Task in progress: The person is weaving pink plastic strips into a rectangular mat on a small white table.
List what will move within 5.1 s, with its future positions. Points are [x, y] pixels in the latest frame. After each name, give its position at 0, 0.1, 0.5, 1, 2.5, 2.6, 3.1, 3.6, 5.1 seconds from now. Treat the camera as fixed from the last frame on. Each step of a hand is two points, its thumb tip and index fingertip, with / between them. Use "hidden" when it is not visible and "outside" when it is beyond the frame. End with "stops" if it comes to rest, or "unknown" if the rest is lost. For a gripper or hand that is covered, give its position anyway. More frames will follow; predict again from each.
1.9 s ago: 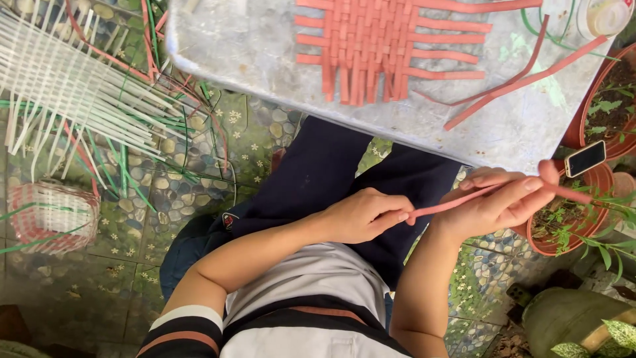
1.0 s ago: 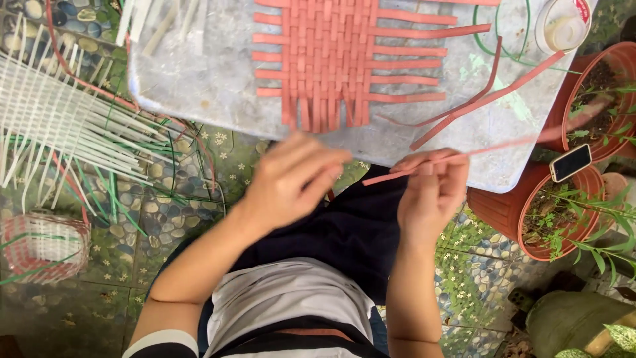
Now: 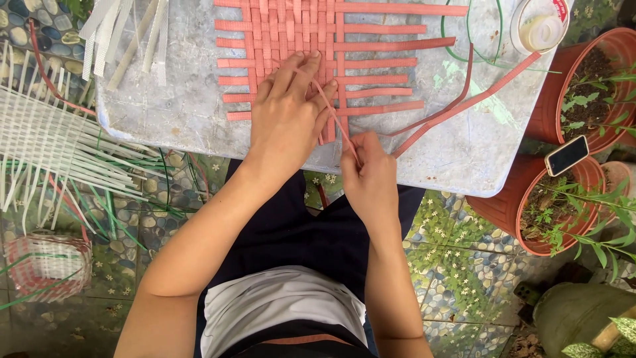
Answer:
pink plastic strip: [336, 119] [347, 140] [536, 233] [449, 217] [341, 188] [346, 187] [359, 185] [359, 174] [364, 164]
pink plastic strip: [342, 75] [346, 95] [473, 208] [474, 134] [181, 38] stops
left hand: [329, 108]/[331, 87] [329, 106]/[330, 96] [329, 107]/[332, 90] [383, 161]/[380, 111] [333, 175]/[332, 173] [335, 166]/[330, 155] [338, 117]/[349, 94] [334, 116]/[337, 113] [325, 110]/[345, 91]
right hand: [348, 148]/[350, 157] [353, 166]/[355, 177] [468, 234]/[459, 238] [406, 215]/[403, 219] [355, 197]/[336, 216] [354, 193]/[342, 220] [357, 176]/[346, 172] [362, 165]/[360, 136] [364, 137]/[348, 146]

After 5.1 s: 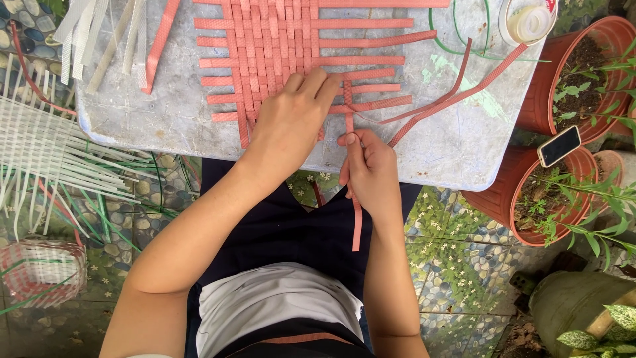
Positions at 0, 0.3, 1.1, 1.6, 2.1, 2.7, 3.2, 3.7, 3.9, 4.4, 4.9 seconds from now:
pink plastic strip: [353, 164] [351, 159] [348, 148] [348, 148] [349, 143] [346, 135] [347, 131] [345, 121] [343, 117] stops
left hand: [312, 110]/[332, 91] [294, 99]/[330, 73] [344, 102]/[336, 67] [343, 101]/[338, 67] [339, 99]/[334, 57] [293, 53]/[319, 57] [297, 59]/[328, 40] [314, 50]/[328, 46] [320, 52]/[331, 41] [338, 71]/[338, 34] [331, 64]/[332, 33]
right hand: [352, 137]/[336, 146] [349, 132]/[341, 145] [347, 128]/[340, 140] [349, 125]/[343, 137] [350, 149]/[346, 157] [350, 145]/[340, 159] [349, 144]/[339, 156] [346, 132]/[338, 142] [347, 131]/[338, 139] [348, 142]/[341, 150] [345, 136]/[339, 146]

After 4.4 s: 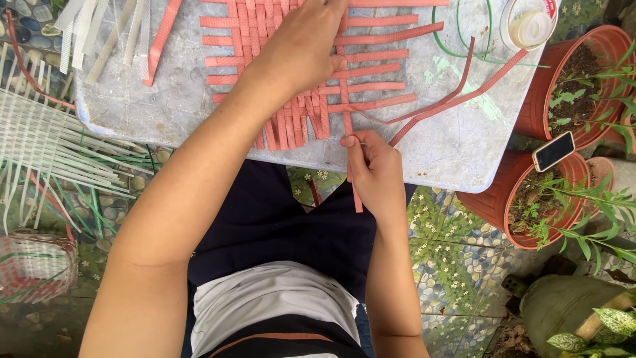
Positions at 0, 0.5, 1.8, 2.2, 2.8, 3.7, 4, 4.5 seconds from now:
pink plastic strip: [347, 113] [345, 110] [344, 100] [343, 98] [343, 93] [341, 83] stops
left hand: [342, 68]/[344, 30] [335, 61]/[337, 30] [333, 7]/[331, 8] [330, 3]/[327, 10] [343, 22]/[344, 3] [351, 46]/outside [353, 53]/outside [349, 27]/outside
right hand: [351, 139]/[343, 147] [349, 133]/[342, 144] [350, 137]/[344, 157] [351, 134]/[345, 150] [343, 141]/[344, 136] [346, 140]/[344, 138] [343, 131]/[339, 130] [346, 132]/[346, 124]

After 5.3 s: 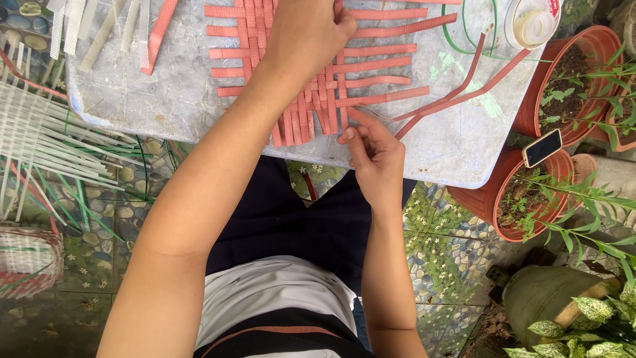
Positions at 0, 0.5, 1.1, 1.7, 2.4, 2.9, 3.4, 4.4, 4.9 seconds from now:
pink woven mat: [285, 45] [285, 45] [284, 46] [287, 60] stops
left hand: [342, 14]/[334, 18] [348, 13]/[335, 16] [346, 18]/[338, 19] [329, 112]/[326, 65] [308, 113]/[328, 57] [315, 108]/[329, 56] [312, 113]/[326, 57] [325, 106]/[327, 71] [321, 108]/[328, 72]
right hand: [349, 131]/[348, 112] [346, 124]/[345, 120] [343, 128]/[340, 123] [343, 127]/[339, 123] [339, 124]/[341, 116] [338, 122]/[345, 116] [333, 121]/[343, 116] [337, 124]/[352, 130] [337, 126]/[351, 133]

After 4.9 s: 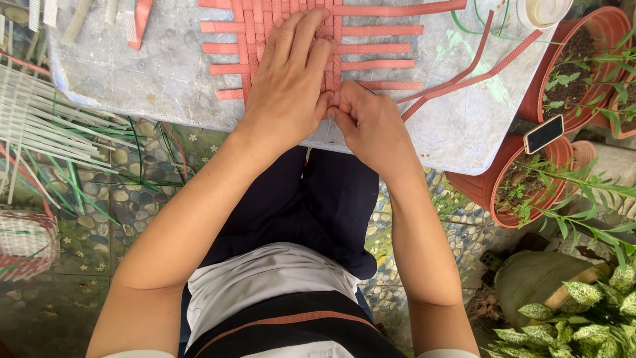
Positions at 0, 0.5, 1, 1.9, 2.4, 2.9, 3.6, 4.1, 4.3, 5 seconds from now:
left hand: [321, 92]/[328, 53] [331, 85]/[327, 55] [331, 85]/[330, 50] [327, 87]/[333, 48] [323, 78]/[335, 52] [324, 71]/[333, 51] [311, 78]/[332, 49] [312, 79]/[332, 48] [312, 78]/[332, 49] [304, 85]/[335, 46]
right hand: [337, 111]/[352, 118] [336, 119]/[350, 125] [333, 104]/[351, 114] [333, 107]/[352, 114] [334, 119]/[334, 103] [336, 114]/[328, 109] [335, 115]/[329, 111] [335, 116]/[328, 113] [336, 116]/[328, 113] [337, 137]/[334, 116]

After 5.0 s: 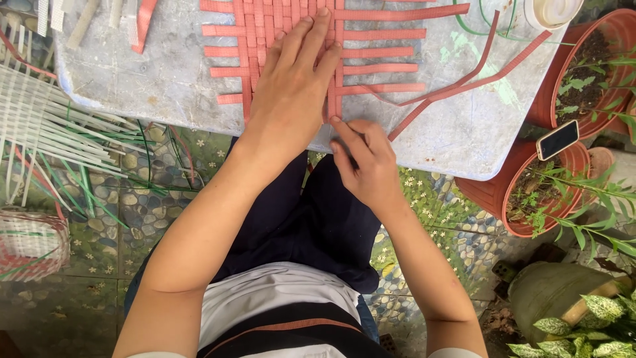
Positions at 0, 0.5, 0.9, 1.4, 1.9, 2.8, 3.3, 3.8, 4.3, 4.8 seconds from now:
left hand: [305, 87]/[336, 48] [302, 96]/[329, 49] [300, 94]/[330, 48] [278, 81]/[322, 54] [266, 91]/[321, 62] [309, 102]/[320, 68] [311, 101]/[320, 70] [311, 99]/[321, 68] [306, 95]/[324, 83] [302, 95]/[325, 94]
right hand: [337, 139]/[335, 118] [350, 115]/[342, 97] [349, 113]/[342, 95] [349, 109]/[342, 90] [347, 111]/[342, 90] [346, 118]/[339, 93] [335, 122]/[327, 115] [326, 116]/[330, 119] stops

